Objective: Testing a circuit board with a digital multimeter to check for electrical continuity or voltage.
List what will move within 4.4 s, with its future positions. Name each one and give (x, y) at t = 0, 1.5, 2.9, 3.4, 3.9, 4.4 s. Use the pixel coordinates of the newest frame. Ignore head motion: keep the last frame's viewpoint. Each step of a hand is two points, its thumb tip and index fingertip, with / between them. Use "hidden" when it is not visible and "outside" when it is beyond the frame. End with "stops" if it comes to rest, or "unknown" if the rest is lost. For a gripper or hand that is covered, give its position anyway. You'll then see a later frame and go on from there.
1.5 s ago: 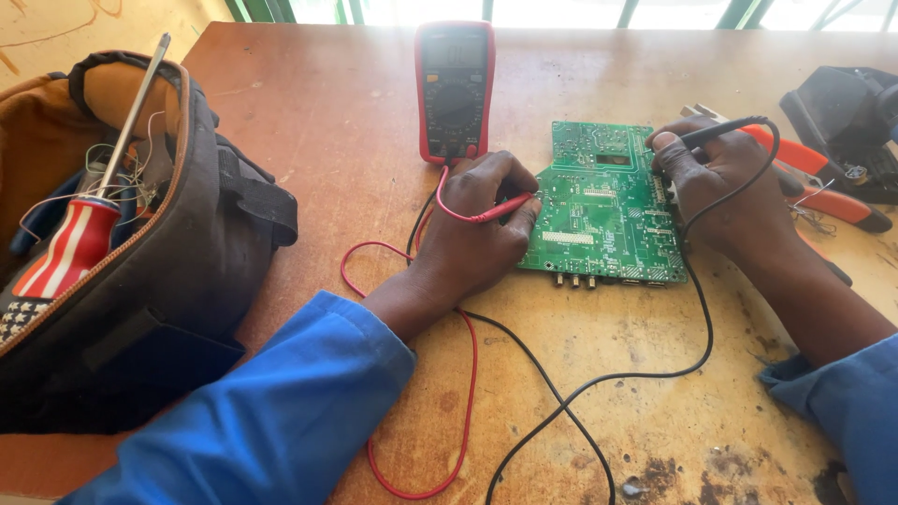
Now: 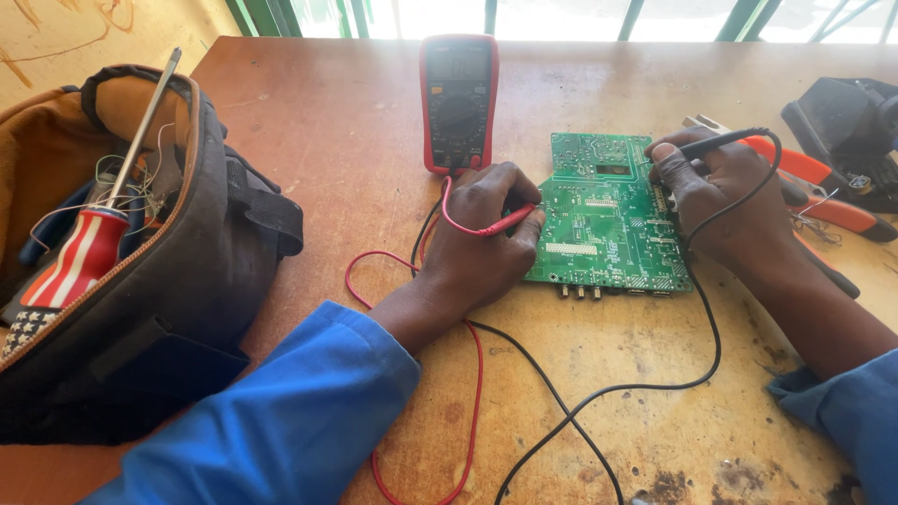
red multimeter probe: (511, 220) (525, 226) (525, 204) stops
black multimeter probe: (709, 144) (698, 159) stops
left hand: (536, 215)/(533, 212) (566, 234)/(558, 220) (565, 223)/(564, 224) stops

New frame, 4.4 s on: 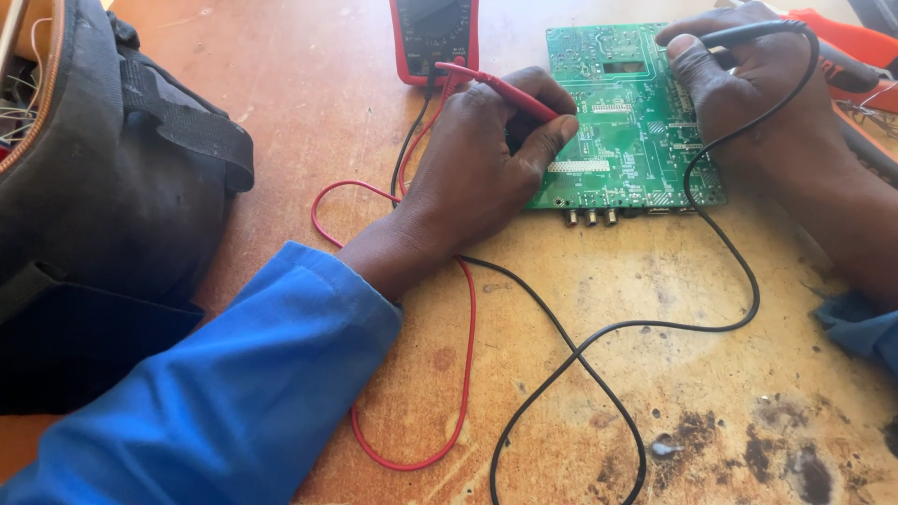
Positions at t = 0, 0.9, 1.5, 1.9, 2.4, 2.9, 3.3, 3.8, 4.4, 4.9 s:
left hand: (573, 124)/(568, 130) (573, 124)/(568, 132) (571, 123)/(569, 128) (571, 123)/(570, 128) (573, 121)/(571, 124) (574, 120)/(575, 122) (571, 118)/(573, 123) (573, 117)/(580, 100) (578, 125)/(578, 110) (575, 122)/(583, 107)
right hand: (684, 32)/(659, 53) (681, 34)/(660, 44) (681, 39)/(660, 43) (679, 39)/(661, 38) (680, 38)/(662, 37) (679, 36)/(662, 37) (680, 34)/(662, 37) (675, 30)/(660, 21) (676, 34)/(658, 20) (683, 37)/(666, 18)

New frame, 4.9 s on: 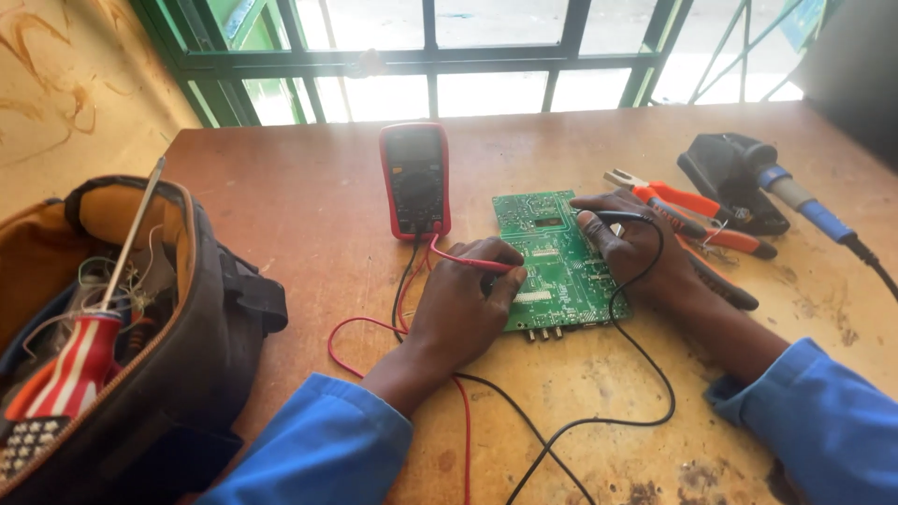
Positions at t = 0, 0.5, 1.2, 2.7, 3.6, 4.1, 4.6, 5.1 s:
black multimeter probe: (615, 216) (594, 185) (581, 190) (594, 189) (597, 187) (601, 186) (599, 198) (600, 203)
left hand: (519, 271)/(523, 261) (520, 273)/(524, 259) (524, 269)/(530, 256) (502, 265)/(500, 259) (506, 265)/(508, 255) (504, 268)/(503, 262) stops
right hand: (581, 212)/(569, 198) (557, 189)/(552, 176) (545, 188)/(538, 182) (553, 192)/(550, 203) (554, 180)/(556, 194) (558, 189)/(561, 207) (555, 200)/(560, 215) (557, 201)/(560, 220)

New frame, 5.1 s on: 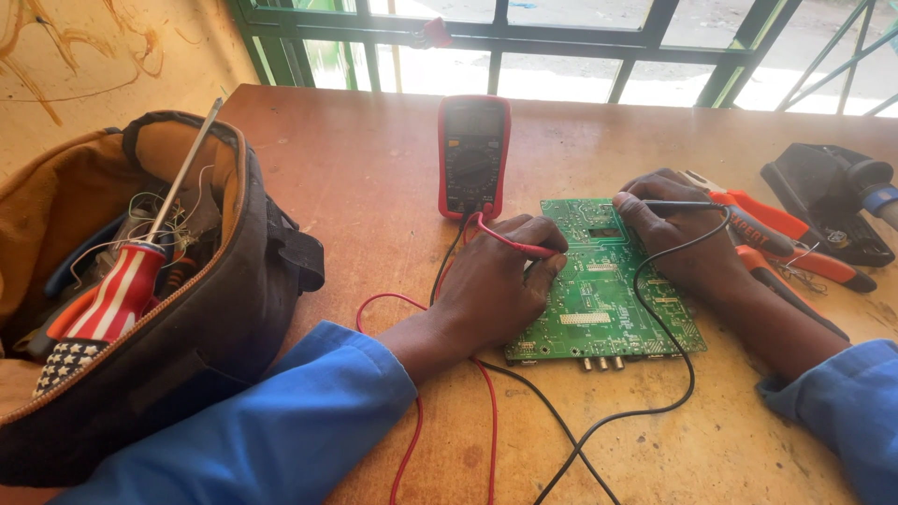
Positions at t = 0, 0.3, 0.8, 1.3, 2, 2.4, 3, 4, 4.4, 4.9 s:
black multimeter probe: (672, 205) (672, 204) (672, 206) (672, 206) (671, 206) (672, 206) (671, 206) (671, 218) (665, 240) (660, 245)
right hand: (623, 197)/(623, 219) (621, 198)/(621, 217) (621, 199)/(622, 216) (621, 199)/(623, 218) (621, 198)/(621, 217) (621, 198)/(620, 216) (620, 198)/(621, 218) (608, 206)/(615, 217) (593, 234)/(607, 258) (586, 241)/(601, 260)

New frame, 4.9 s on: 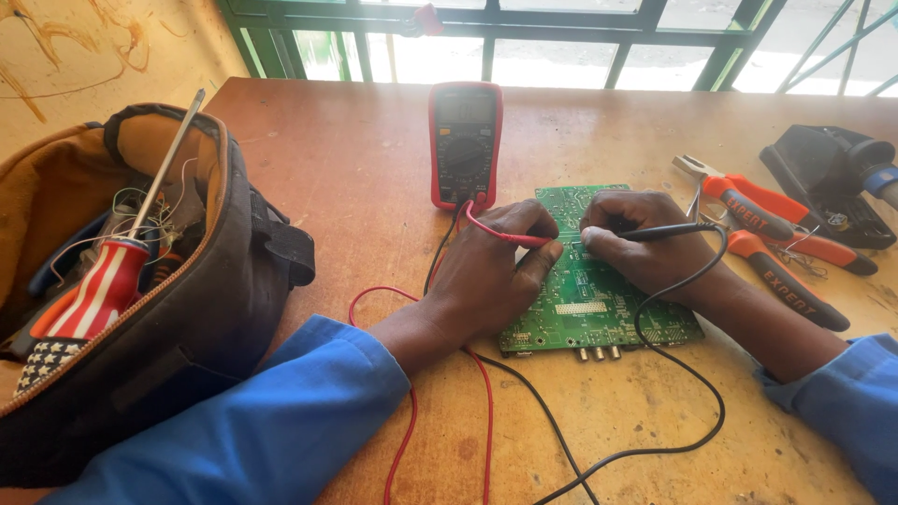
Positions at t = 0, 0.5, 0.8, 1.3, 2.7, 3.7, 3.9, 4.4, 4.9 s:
black multimeter probe: (655, 233) (657, 233) (656, 231) (655, 230) (651, 235) (663, 217) stops
right hand: (580, 231)/(596, 249) (583, 230)/(598, 248) (581, 228)/(594, 248) (582, 225)/(595, 247) (589, 230)/(589, 227) (582, 189)/(592, 232) stops

